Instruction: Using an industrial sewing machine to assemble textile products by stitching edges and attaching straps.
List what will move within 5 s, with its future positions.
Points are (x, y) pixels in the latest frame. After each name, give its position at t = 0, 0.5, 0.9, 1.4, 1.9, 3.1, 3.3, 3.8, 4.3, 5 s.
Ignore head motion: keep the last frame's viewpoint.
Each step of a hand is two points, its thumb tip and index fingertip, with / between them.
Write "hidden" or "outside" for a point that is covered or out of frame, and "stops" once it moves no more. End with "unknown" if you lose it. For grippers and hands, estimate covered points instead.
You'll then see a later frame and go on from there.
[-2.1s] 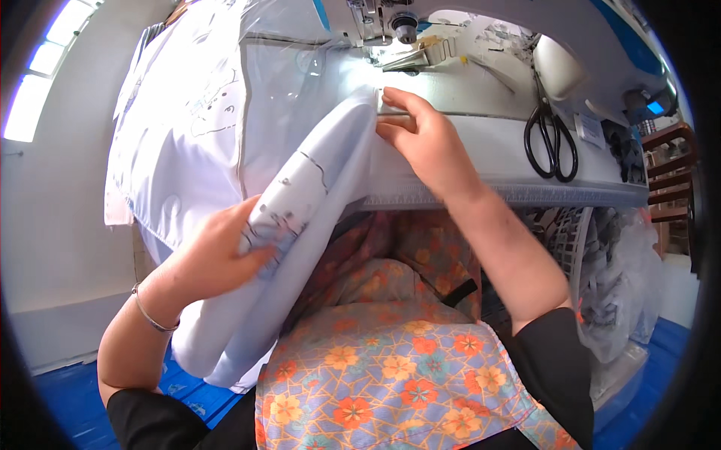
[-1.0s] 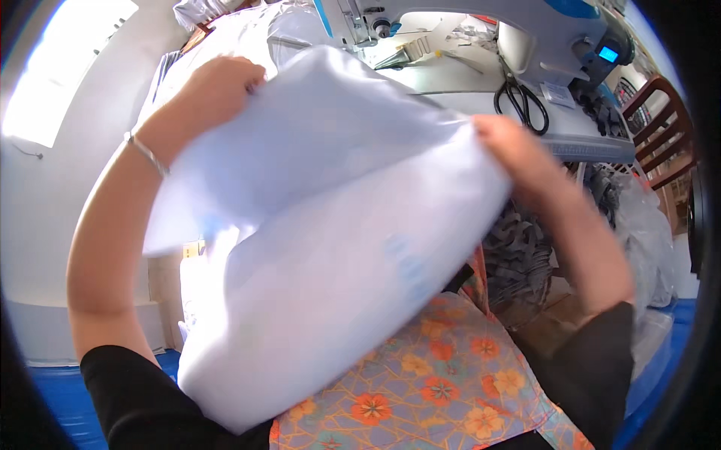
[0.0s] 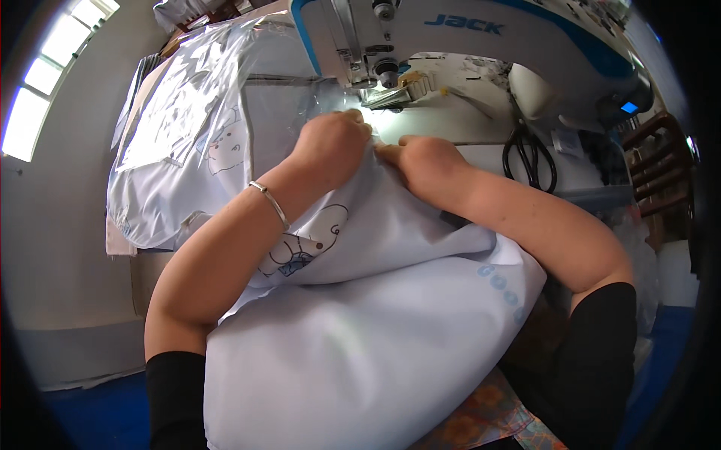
white printed fabric cover with clear plastic panel: (332, 247) (327, 243) (322, 249) (322, 249) (313, 243) (316, 242) (313, 244) (314, 238) (308, 239) (299, 261)
left hand: (355, 143)/(356, 140) (355, 135)/(353, 136) (337, 125)/(339, 125) (329, 112)/(339, 102) (335, 119)/(343, 111) (342, 126)/(342, 126) (346, 138)/(348, 136) (346, 133)/(347, 133) (342, 131)/(347, 121) (356, 160)/(355, 148)
right hand: (400, 165)/(376, 152) (379, 158)/(374, 151) (366, 145)/(366, 142) (375, 152)/(374, 146) (376, 154)/(373, 141) (369, 151)/(370, 140) (361, 167)/(368, 152) (375, 168)/(378, 157) (357, 162)/(365, 153) (370, 170)/(372, 160)

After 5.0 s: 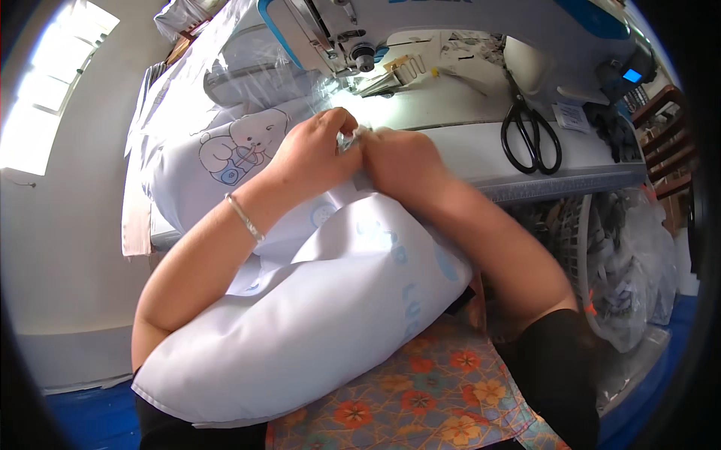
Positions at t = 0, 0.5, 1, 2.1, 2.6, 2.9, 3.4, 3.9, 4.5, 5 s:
white printed fabric cover with clear plastic panel: (299, 242) (298, 237) (295, 217) (275, 203) (288, 221) (294, 205) (300, 222) (305, 211) (299, 215) (268, 182)
left hand: (349, 143)/(348, 131) (352, 148)/(362, 138) (292, 224)/(277, 171) (215, 120)/(212, 117) (213, 248)/(231, 227) (249, 97)/(252, 50) (345, 149)/(342, 149) (346, 146)/(351, 141) (350, 139)/(356, 135) (250, 89)/(256, 47)
right hand: (365, 152)/(366, 142) (371, 159)/(371, 154) (368, 138)/(363, 114) (419, 225)/(417, 205) (478, 200)/(476, 189) (397, 158)/(392, 134) (377, 186)/(369, 162) (358, 169)/(354, 153) (374, 164)/(373, 152) (364, 144)/(365, 137)

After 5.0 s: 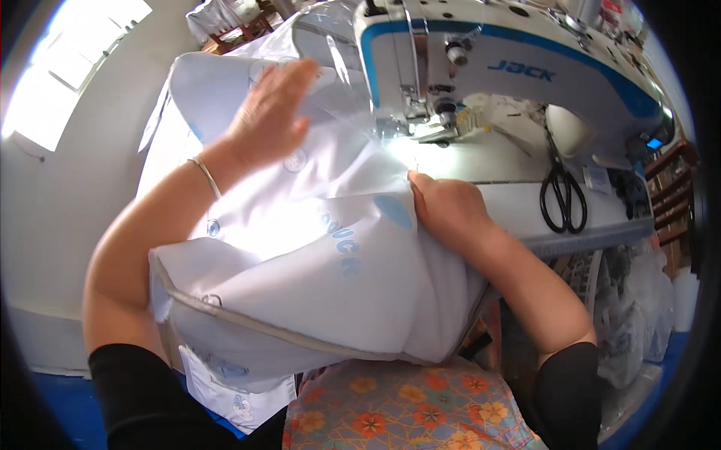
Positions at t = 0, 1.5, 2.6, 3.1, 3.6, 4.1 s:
white printed fabric cover with clear plastic panel: (310, 214) (292, 223) (294, 243) (291, 243) (281, 246) (270, 245)
left hand: (303, 113)/(317, 70) (364, 371)/(352, 359) (279, 222)/(288, 203) (276, 228)/(283, 207) (282, 233)/(288, 214) (292, 232)/(295, 221)
right hand: (413, 189)/(412, 181) (415, 193)/(412, 169) (444, 170)/(397, 143) (443, 173)/(441, 170) (340, 177)/(337, 178) (328, 172)/(323, 176)

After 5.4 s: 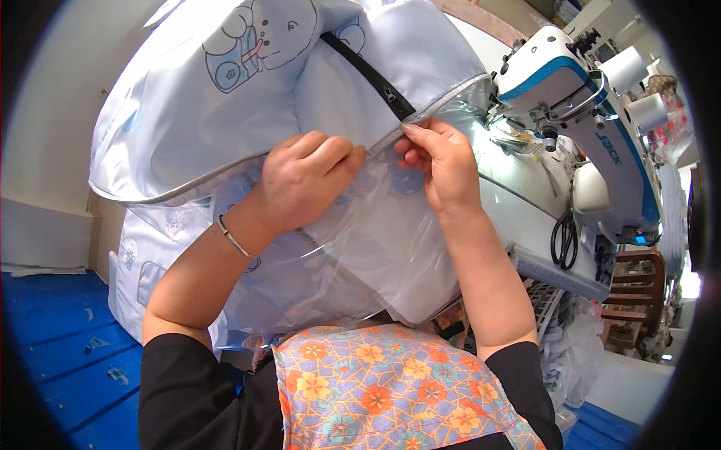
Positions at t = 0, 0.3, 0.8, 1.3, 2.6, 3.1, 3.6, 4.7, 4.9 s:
white printed fabric cover with clear plastic panel: (310, 174) (316, 169) (340, 162) (341, 139) (390, 203) (392, 192) (404, 192) (393, 189) (392, 187)
left hand: (345, 165)/(357, 156) (336, 175)/(347, 163) (475, 240)/(495, 169) (447, 130)/(466, 121) (466, 158)/(468, 150) (464, 145)/(468, 140) (456, 133)/(468, 124) (461, 130)/(464, 127) (459, 129)/(460, 125)
right hand: (410, 124)/(398, 128) (497, 170)/(495, 158) (501, 170)/(497, 155) (473, 215)/(480, 192) (499, 218)/(489, 199) (495, 201)/(485, 185) (486, 194)/(478, 176) (483, 177)/(475, 164) (479, 173)/(473, 162)

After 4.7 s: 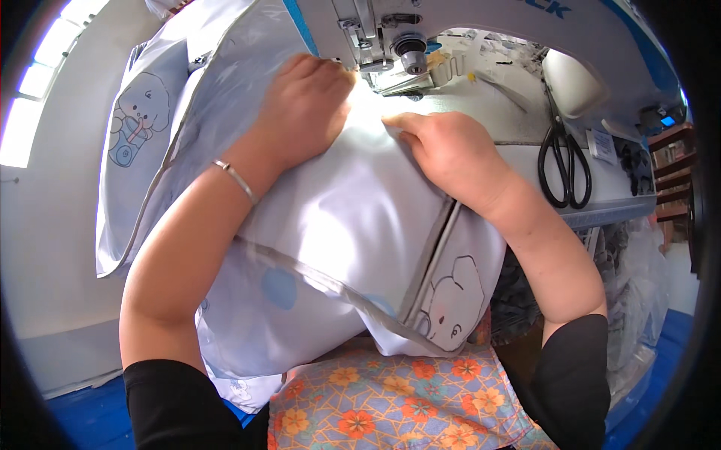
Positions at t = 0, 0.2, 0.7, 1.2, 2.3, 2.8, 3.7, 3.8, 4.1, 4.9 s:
white printed fabric cover with clear plastic panel: (299, 202) (296, 201) (292, 200) (293, 192) (281, 185) (277, 193) (261, 186) (261, 186) (249, 162) (224, 170)
left hand: (345, 100)/(349, 94) (341, 101)/(344, 94) (342, 105)/(344, 96) (367, 111)/(366, 112) (365, 130)/(366, 129) (327, 119)/(329, 119) (363, 134)/(380, 125) (363, 132)/(380, 122) (367, 273)/(390, 199) (188, 109)/(197, 100)
right hand: (405, 135)/(391, 124) (398, 133)/(389, 123) (396, 139)/(385, 128) (402, 135)/(392, 127) (382, 163)/(390, 148) (381, 159)/(382, 128) (391, 140)/(391, 139) (391, 137)/(391, 137) (390, 123)/(385, 117) (313, 246)/(297, 205)

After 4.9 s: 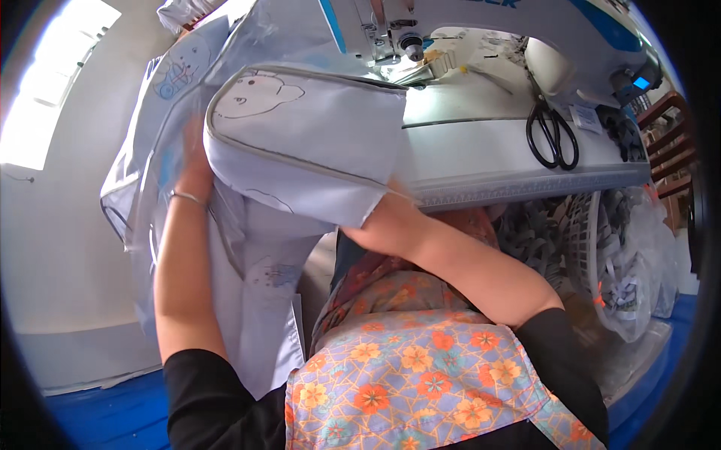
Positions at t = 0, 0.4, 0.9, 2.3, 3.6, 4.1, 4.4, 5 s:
white printed fabric cover with clear plastic panel: (254, 163) (250, 176) (253, 181) (246, 171) (294, 134) (306, 148) stops
short pale fabric strap: hidden hidden hidden hidden hidden (603, 268) (588, 234) (524, 184)
left hand: (216, 113)/(223, 106) (210, 160)/(214, 133) (303, 192)/(291, 175) (393, 130)/(372, 124) (371, 131)/(374, 115) (395, 215)/(400, 188) (521, 238)/(534, 207) (520, 166)/(521, 184)
right hand: (337, 224)/(322, 187) (319, 288)/(310, 268) (363, 311)/(358, 294) (360, 204)/(351, 188) (395, 219)/(386, 197) (612, 278)/(613, 278) (601, 248)/(598, 251) (540, 170)/(541, 189)

